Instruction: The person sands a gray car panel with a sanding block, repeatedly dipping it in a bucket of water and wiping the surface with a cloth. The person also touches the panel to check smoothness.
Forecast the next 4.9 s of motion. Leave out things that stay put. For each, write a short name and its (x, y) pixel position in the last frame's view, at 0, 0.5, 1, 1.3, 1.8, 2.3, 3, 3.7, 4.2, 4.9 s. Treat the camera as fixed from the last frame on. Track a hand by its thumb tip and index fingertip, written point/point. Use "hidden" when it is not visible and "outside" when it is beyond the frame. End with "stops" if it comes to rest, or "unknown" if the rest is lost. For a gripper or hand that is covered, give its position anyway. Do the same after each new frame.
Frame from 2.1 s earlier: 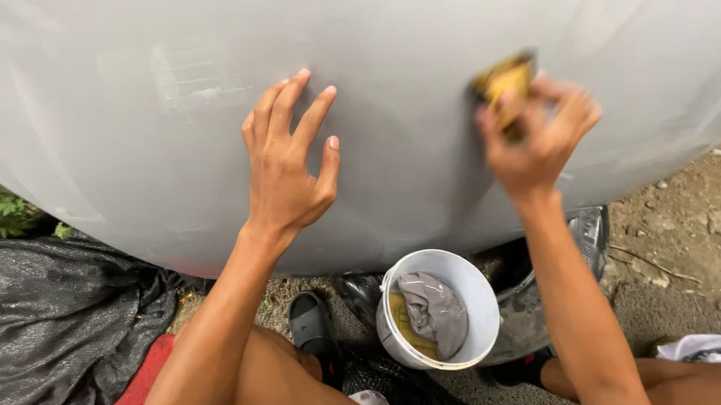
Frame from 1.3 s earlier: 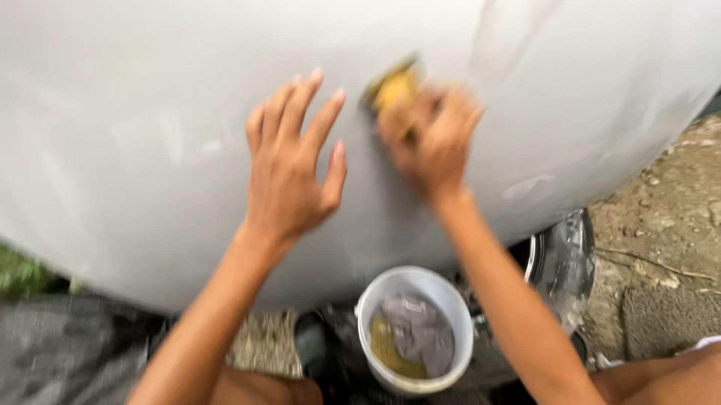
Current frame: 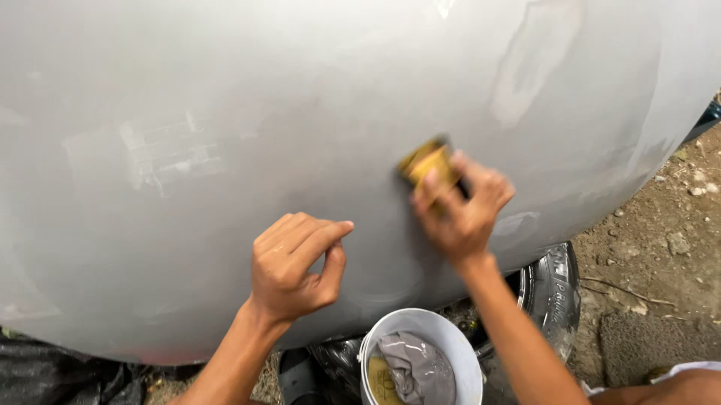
yellow sanding block wrapped in black sandpaper: (433, 171) (391, 79) outside (442, 58) (439, 154) (308, 101) (305, 186) (456, 225) (456, 229) (456, 233)
left hand: (330, 237)/(344, 227) (321, 236)/(332, 228) (320, 233)/(331, 223) (321, 236)/(333, 229) (308, 206)/(293, 159) (318, 205)/(253, 141) (293, 186)/(244, 141) (436, 237)/(439, 226) (438, 240)/(426, 192) (438, 236)/(436, 200)
right hand: (419, 189)/(431, 172) (383, 106)/(392, 81) (299, 28)/outside (421, 81)/(434, 57) (427, 168)/(437, 153) (319, 136)/(313, 111) (320, 208)/(303, 187) (483, 203)/(460, 209) (484, 208)/(473, 205) (476, 209)/(475, 210)

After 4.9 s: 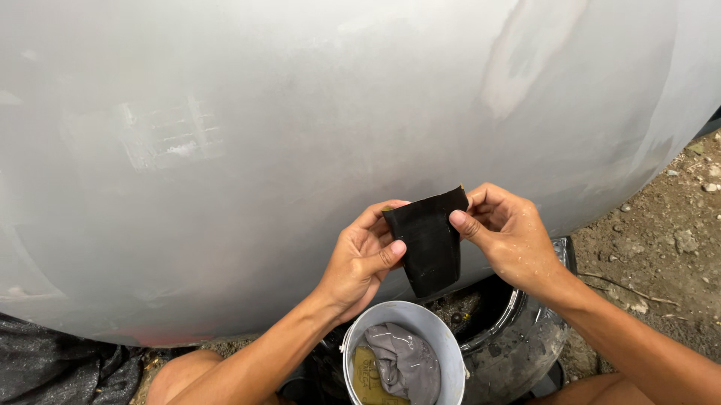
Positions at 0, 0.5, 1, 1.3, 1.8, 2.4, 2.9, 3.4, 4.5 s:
yellow sanding block wrapped in black sandpaper: (429, 240) (430, 243) (430, 245) (430, 248) (432, 255) (436, 256) (439, 251) (439, 261) (427, 266)
left hand: (406, 243)/(410, 204) (405, 248)/(411, 212) (406, 247)/(409, 213) (405, 246)/(410, 216) (407, 254)/(412, 225) (412, 258)/(416, 226) (408, 249)/(415, 225) (406, 252)/(418, 229) (415, 273)/(419, 244)
right hand: (453, 214)/(454, 215) (456, 218)/(458, 220) (455, 219)/(459, 222) (453, 220)/(459, 223) (454, 223)/(457, 224) (462, 215)/(473, 224) (463, 217)/(466, 221) (469, 217)/(468, 225) (451, 243)/(442, 235)

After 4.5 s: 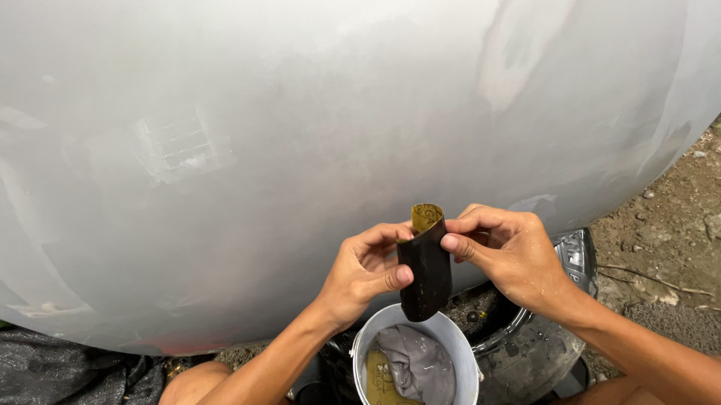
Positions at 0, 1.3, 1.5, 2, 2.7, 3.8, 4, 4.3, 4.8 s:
yellow sanding block wrapped in black sandpaper: (425, 264) (420, 254) (417, 251) (421, 232) (395, 224) (426, 262) (432, 268) (430, 265) (426, 272)
left hand: (411, 273)/(415, 243) (417, 263)/(420, 246) (415, 258)/(422, 243) (408, 243)/(406, 231) (396, 239)/(398, 235) (394, 254)/(409, 247) (387, 259)/(413, 250) (388, 253)/(414, 252) (385, 256)/(414, 259)
right hand: (448, 240)/(440, 232) (418, 282)/(418, 214) (416, 276)/(417, 213) (415, 259)/(428, 194) (406, 264)/(416, 204) (455, 226)/(447, 224) (465, 231)/(441, 232) (462, 233)/(447, 235) (452, 247)/(449, 253)

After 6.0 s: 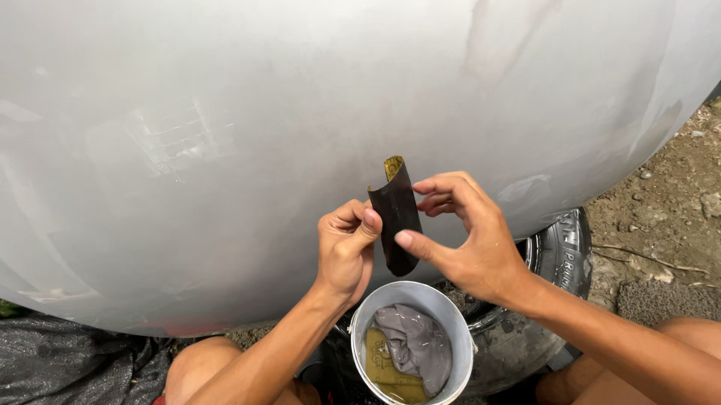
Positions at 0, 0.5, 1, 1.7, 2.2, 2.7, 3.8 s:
yellow sanding block wrapped in black sandpaper: (395, 217) (403, 216) (412, 212) (341, 80) hidden hidden outside
left hand: (372, 212)/(373, 233) (384, 219)/(385, 233) (409, 228)/(392, 225) (353, 115)/(342, 97) unknown
right hand: (404, 237)/(416, 191) (401, 245)/(409, 196) (416, 237)/(419, 185) (501, 165)/(529, 117) (493, 171)/(527, 121) (499, 177)/(525, 125) (497, 170)/(522, 118)

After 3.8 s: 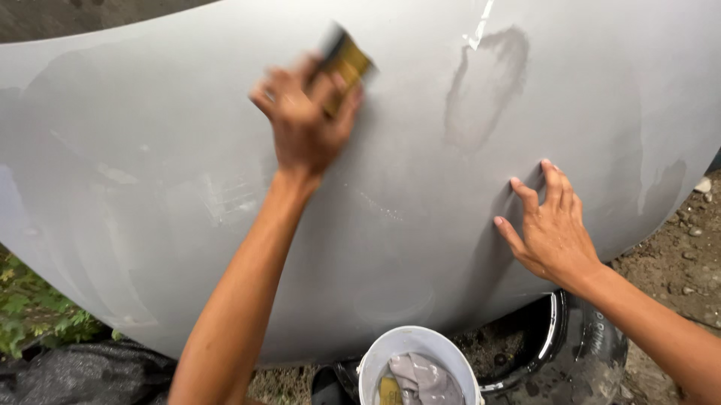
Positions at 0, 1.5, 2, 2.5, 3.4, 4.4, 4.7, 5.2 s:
yellow sanding block wrapped in black sandpaper: (340, 70) (324, 48) (335, 110) (386, 220) (314, 169) (413, 255) (332, 171) (431, 235)
left hand: (361, 99)/(341, 92) (358, 40)/(333, 36) (361, 130)/(339, 130) (393, 233)/(384, 225) (319, 196)/(310, 190) (394, 258)/(396, 257) (335, 200)/(324, 192) (426, 256)/(418, 243)
right hand: (500, 223)/(517, 177) (498, 224)/(516, 181) (499, 223)/(518, 180) (504, 225)/(519, 182) (505, 223)/(524, 182) (506, 212)/(536, 176) (502, 219)/(528, 172) (501, 215)/(523, 182)

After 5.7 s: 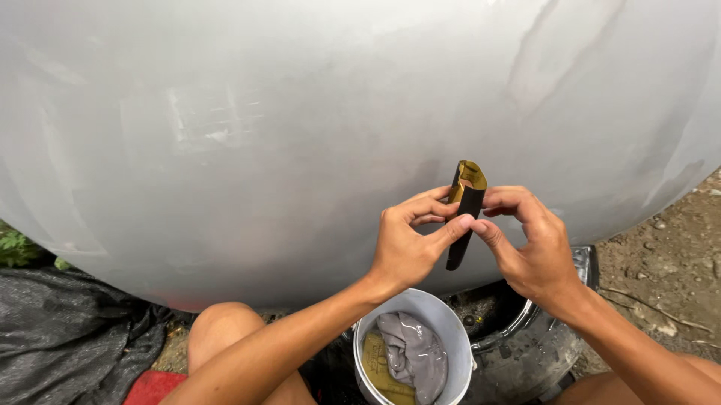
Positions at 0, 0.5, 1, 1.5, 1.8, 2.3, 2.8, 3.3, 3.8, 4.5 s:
yellow sanding block wrapped in black sandpaper: (465, 210) (475, 212) (487, 231) (476, 227) (522, 179) (599, 144) (611, 149) (655, 159) (669, 141) (663, 142)
left hand: (467, 220)/(464, 209) (442, 203)/(446, 203) (460, 228)/(455, 185) (469, 243)/(460, 224) (467, 220)/(451, 143) outside (456, 210)/(469, 143) (344, 193)/(354, 131) unknown
right hand: (476, 223)/(489, 202) (505, 211)/(500, 192) (512, 213)/(510, 194) (472, 259)/(483, 199) (515, 214)/(527, 173) (587, 151)/(604, 136) (600, 152)/(619, 137) (644, 164)/(668, 148) (661, 142)/(681, 131) (657, 140)/(675, 134)

